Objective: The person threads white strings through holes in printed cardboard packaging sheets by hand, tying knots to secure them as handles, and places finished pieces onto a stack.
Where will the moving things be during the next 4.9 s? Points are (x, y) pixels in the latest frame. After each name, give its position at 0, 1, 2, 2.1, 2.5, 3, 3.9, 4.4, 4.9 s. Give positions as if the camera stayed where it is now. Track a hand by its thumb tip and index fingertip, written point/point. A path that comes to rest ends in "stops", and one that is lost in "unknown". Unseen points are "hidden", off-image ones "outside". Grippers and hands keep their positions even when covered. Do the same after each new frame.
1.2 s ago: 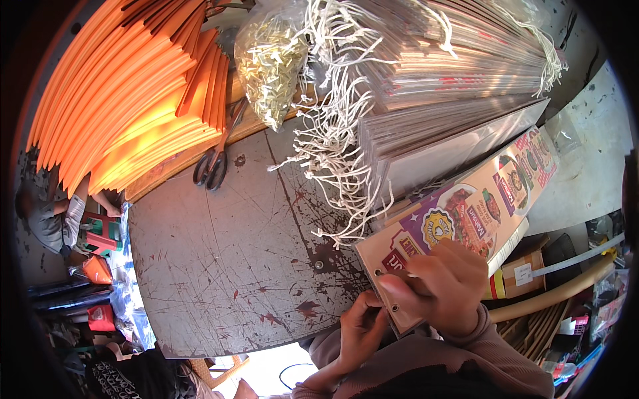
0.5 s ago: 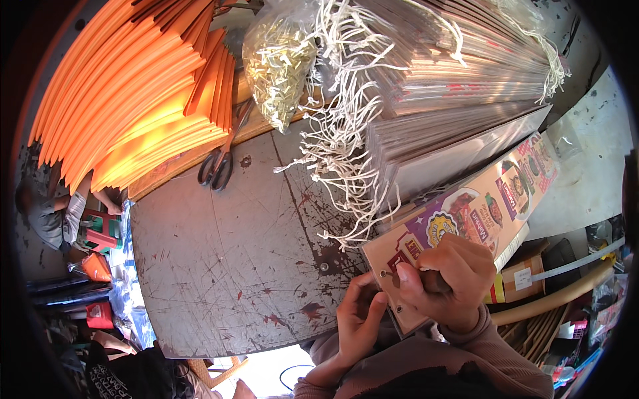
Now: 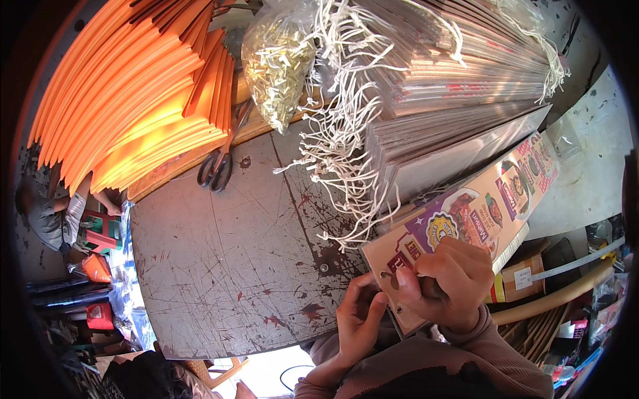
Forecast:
wooden-handled awl: (425, 285) (445, 281) (426, 286) (424, 286) (442, 270) (424, 276) (424, 337) (262, 173) (294, 166)
white string: hidden hidden hidden hidden hidden hidden hidden (467, 296) (433, 301)
printed cardboard packaging sheet: (471, 217) (472, 217) (471, 215) (471, 215) (474, 216) (470, 215) (491, 227) (492, 234) (483, 228)
left hand: (382, 295)/(378, 272) (381, 293)/(371, 266) (381, 292)/(371, 266) (381, 292)/(371, 266) (381, 292)/(371, 266) (377, 289)/(375, 272) (392, 332)/(397, 314) (262, 188)/(250, 177) (333, 260)/(334, 231)
right hand: (395, 271)/(420, 272) (410, 264)/(435, 267) (395, 270)/(419, 272) (394, 270)/(416, 272) (425, 252)/(448, 254) (395, 265)/(419, 265) (395, 352)/(427, 324) (465, 298)/(444, 286) (435, 290)/(424, 275)

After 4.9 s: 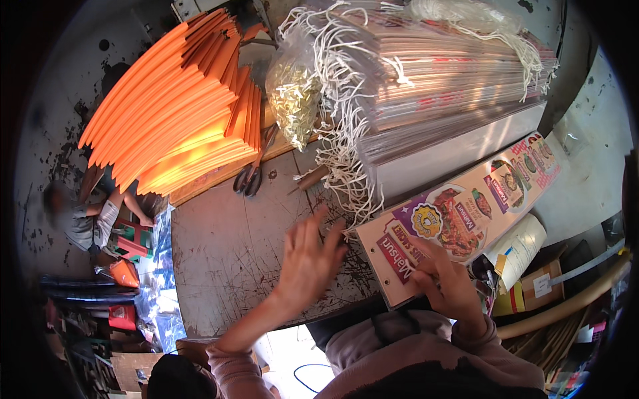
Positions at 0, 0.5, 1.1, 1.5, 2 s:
white string: (419, 281) (390, 284) (396, 290) (400, 293) (427, 272)
left hand: (338, 251)/(338, 225) (380, 297)/(383, 286) (383, 298)/(386, 291) (374, 297)/(370, 294) (313, 281)/(311, 280)
right hand: (422, 272)/(412, 258) (405, 291)/(397, 278) (398, 299)/(394, 291) (408, 306)/(418, 290) (559, 226)/(540, 249)

